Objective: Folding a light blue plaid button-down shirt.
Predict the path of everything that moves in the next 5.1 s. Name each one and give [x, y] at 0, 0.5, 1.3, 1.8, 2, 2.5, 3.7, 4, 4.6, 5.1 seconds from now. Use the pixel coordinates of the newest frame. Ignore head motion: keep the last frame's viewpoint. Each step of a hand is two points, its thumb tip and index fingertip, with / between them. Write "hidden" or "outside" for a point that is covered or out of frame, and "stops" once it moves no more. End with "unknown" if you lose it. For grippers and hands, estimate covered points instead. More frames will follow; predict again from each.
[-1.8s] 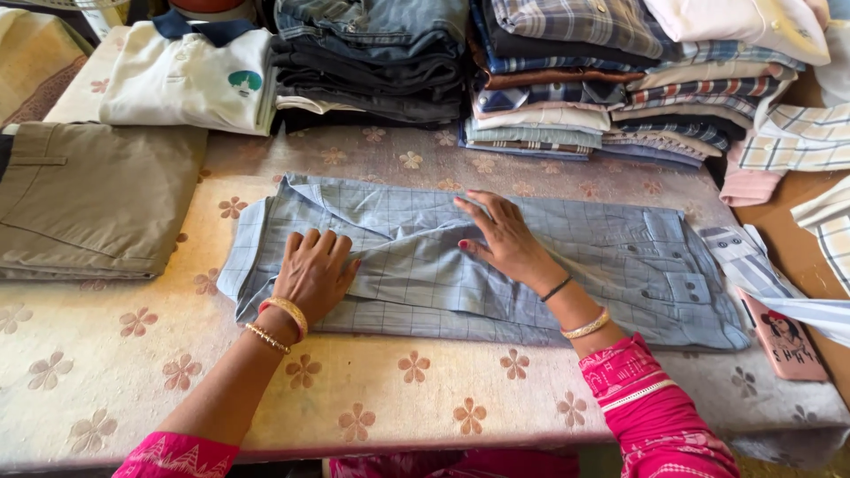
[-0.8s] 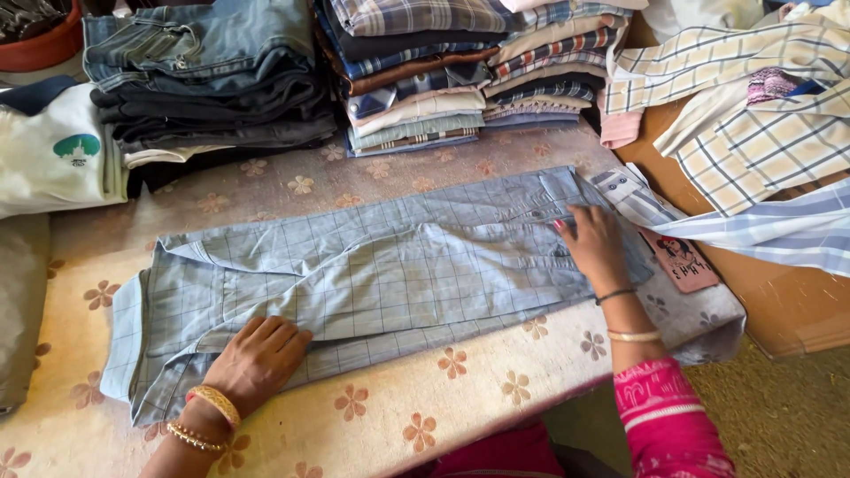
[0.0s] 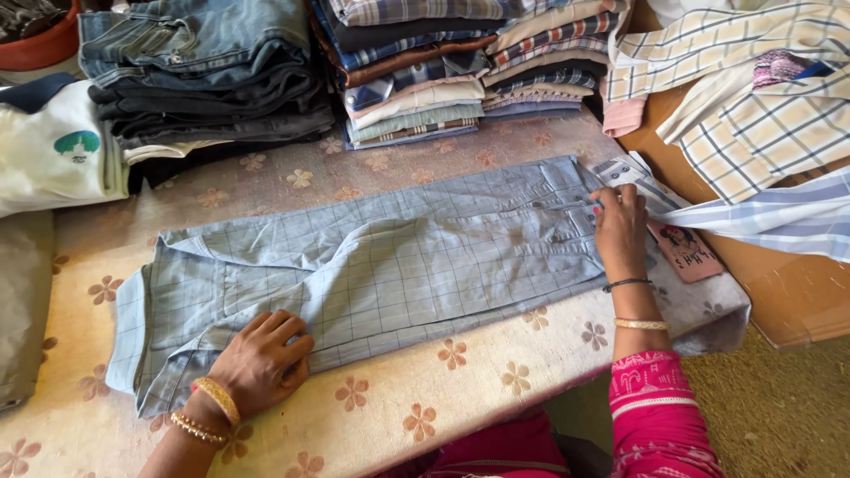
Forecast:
light blue plaid button-down shirt: [381, 276] [385, 277] [389, 276] [405, 267] [402, 269] [406, 266] [402, 267] [402, 266] [390, 273] [387, 275]
left hand: [301, 359]/[306, 345] [319, 349]/[317, 292] [283, 336]/[270, 285] [204, 253]/[218, 240] [194, 245]/[208, 237] [183, 245]/[198, 236] [291, 298]/[269, 291] [295, 301]/[279, 289] [310, 296]/[295, 266] [382, 333]/[386, 281]
right hand: [602, 206]/[598, 192] [525, 235]/[532, 199] [372, 284]/[365, 229] [372, 283]/[359, 231] [375, 290]/[355, 239] [376, 293]/[354, 245] [403, 263]/[409, 228] [411, 267]/[411, 229] [411, 271]/[416, 236] [530, 233]/[526, 209]

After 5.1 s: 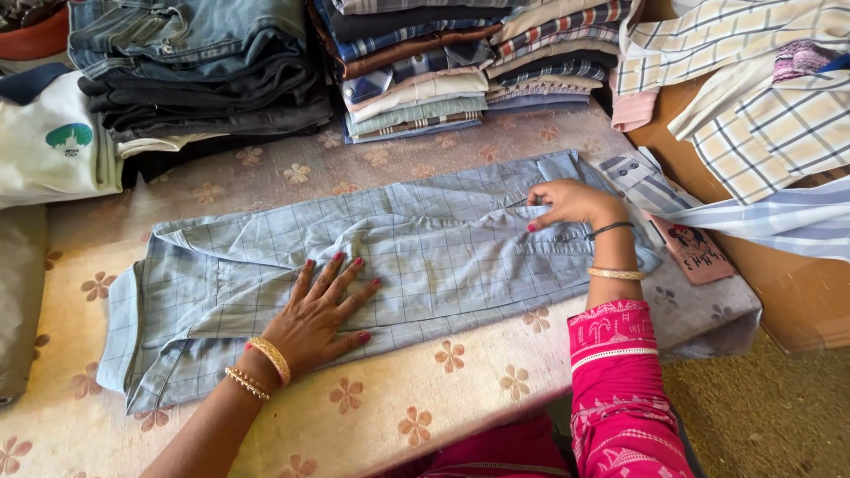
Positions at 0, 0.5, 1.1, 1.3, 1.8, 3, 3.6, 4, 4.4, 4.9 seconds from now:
light blue plaid button-down shirt: [382, 272] [388, 272] [390, 271] [385, 271] [384, 274] [390, 265] [386, 266] [385, 266] [386, 264] [348, 280]
left hand: [372, 335]/[378, 281] [375, 334]/[387, 308] [374, 333]/[371, 321] [365, 328]/[368, 319] [381, 331]/[381, 281] stops
right hand: [531, 232]/[528, 207] [497, 172]/[502, 178] [423, 227]/[424, 208] [401, 249]/[396, 224] [423, 240]/[418, 196] [563, 169]/[568, 168] [587, 212]/[581, 183] [579, 217]/[574, 183] [575, 215]/[572, 181] [470, 212]/[475, 192]

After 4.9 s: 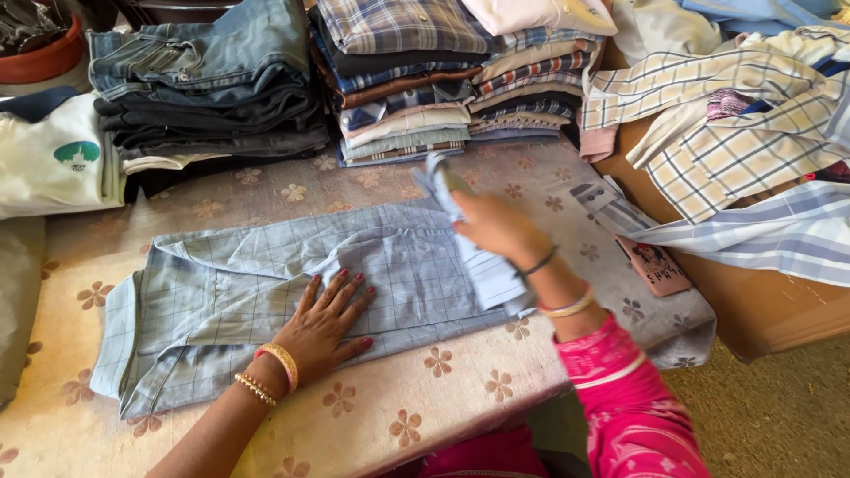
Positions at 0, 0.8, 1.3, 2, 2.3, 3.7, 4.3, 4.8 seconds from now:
light blue plaid button-down shirt: [339, 292] [310, 291] [308, 295] [308, 293] [311, 293] [328, 283] stops
left hand: [371, 339]/[371, 288] [370, 343]/[370, 291] [371, 340]/[368, 288] [369, 337]/[365, 287] [364, 326]/[364, 291] [390, 218]/[365, 196] [420, 246]/[394, 203] [400, 224]/[366, 196]
right hand: [453, 227]/[458, 209] [496, 205]/[480, 224] [428, 312]/[436, 271] [421, 281]/[427, 270] [418, 272]/[414, 254] [445, 203]/[447, 181] [443, 210]/[447, 184] [442, 209]/[447, 183]

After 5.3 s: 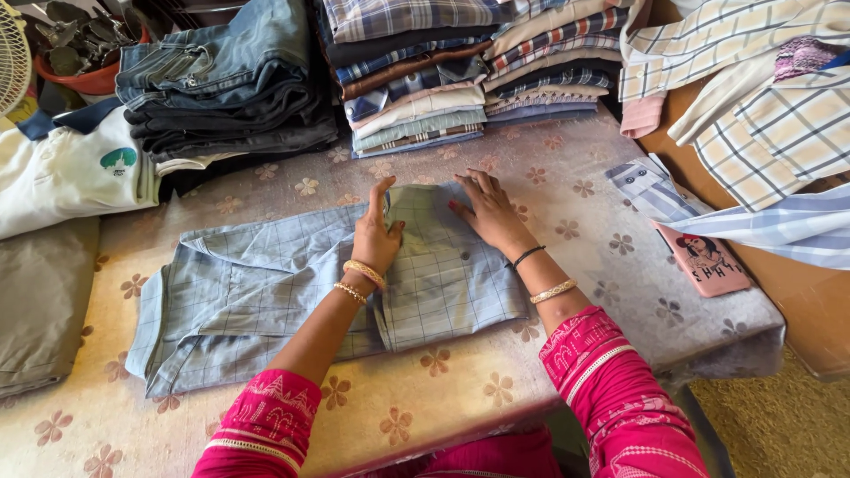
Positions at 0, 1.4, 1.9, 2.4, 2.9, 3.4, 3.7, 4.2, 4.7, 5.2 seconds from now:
light blue plaid button-down shirt: [335, 285] [335, 289] [338, 289] [348, 285] [427, 268] [367, 293] [368, 291] [355, 299] [348, 303] [359, 300]
left hand: [401, 223]/[390, 178] [434, 244]/[413, 210] [423, 239]/[397, 209] [423, 236]/[399, 210] [496, 306]/[488, 257] [333, 232]/[365, 219] [332, 268]/[303, 228] [291, 289]/[293, 254] [360, 275]/[325, 233] [359, 273]/[335, 241]
right hand: [453, 206]/[458, 175] [456, 278]/[462, 234] [486, 314]/[496, 260] [502, 277]/[509, 250] [587, 245]/[587, 215] [408, 266]/[387, 235] [318, 346]/[303, 315] [389, 258]/[383, 232] [376, 287]/[372, 244] [376, 246]/[384, 205]

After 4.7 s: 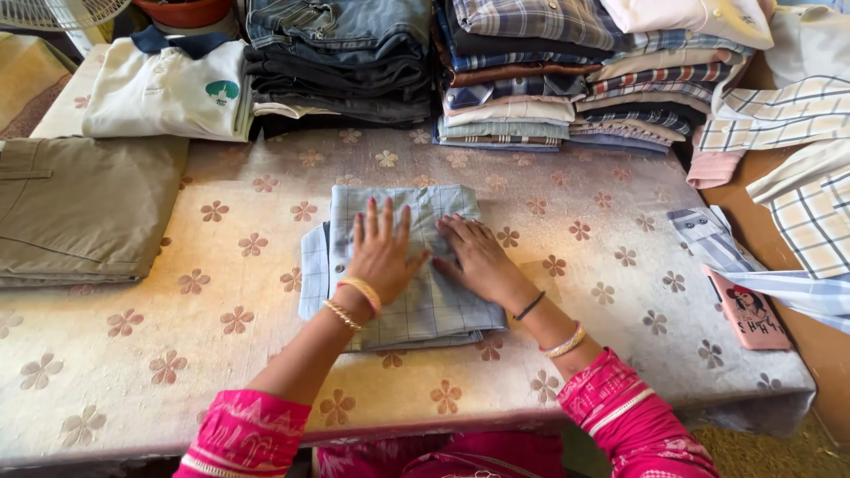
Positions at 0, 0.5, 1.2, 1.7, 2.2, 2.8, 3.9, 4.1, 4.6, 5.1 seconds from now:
light blue plaid button-down shirt: [405, 268] [410, 269] [409, 266] [410, 263] [409, 268] [412, 264] [454, 253] [455, 263] [453, 267] [476, 260]
left hand: [428, 244]/[404, 197] [423, 243]/[404, 208] [423, 241]/[403, 205] [452, 287]/[442, 236] [402, 224]/[375, 185] [437, 277]/[421, 282] [369, 198]/[389, 178] [359, 189]/[364, 179] [414, 337]/[476, 308] [392, 244]/[420, 237]
right hand: [438, 260]/[441, 219] [440, 223]/[453, 186] [458, 326]/[433, 303] [439, 227]/[437, 199] [453, 220]/[469, 190] [459, 244]/[473, 209] [542, 319]/[523, 304] [545, 250]/[533, 240] [499, 220]/[501, 196] [537, 221]/[549, 215]

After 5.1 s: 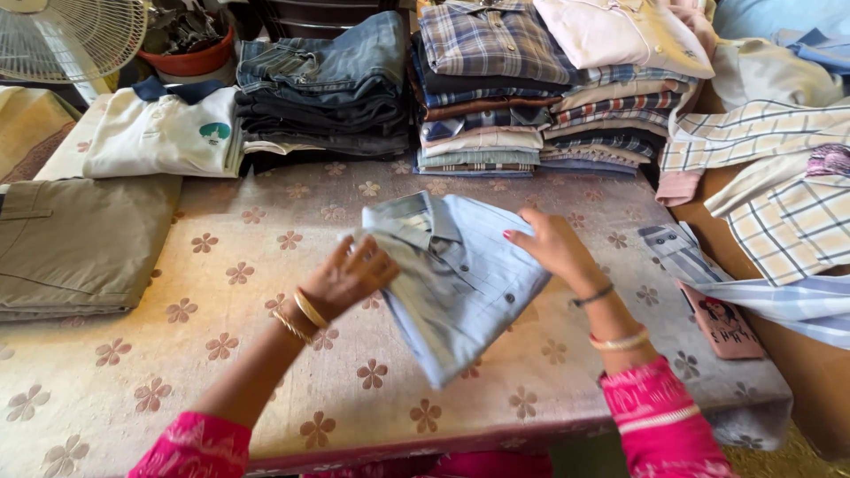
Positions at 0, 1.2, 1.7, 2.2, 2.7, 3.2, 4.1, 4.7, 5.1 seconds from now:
light blue plaid button-down shirt: [452, 279] [444, 296] [441, 295] [441, 299] [438, 299] [438, 298] stops
left hand: [371, 267]/[396, 259] [412, 223]/[384, 226] [397, 211]/[383, 213] [377, 222]/[357, 211] [372, 221]/[367, 221] [372, 222]/[367, 218] [369, 215]/[369, 213] [361, 219]/[362, 213] [358, 220]/[364, 212]
right hand: [504, 238]/[516, 232] [459, 220]/[462, 201] [479, 206]/[471, 191] [487, 209]/[486, 206] [485, 212]/[481, 213] [477, 216]/[480, 215] [489, 210]/[494, 210] [481, 212]/[487, 213] [482, 213]/[486, 213]

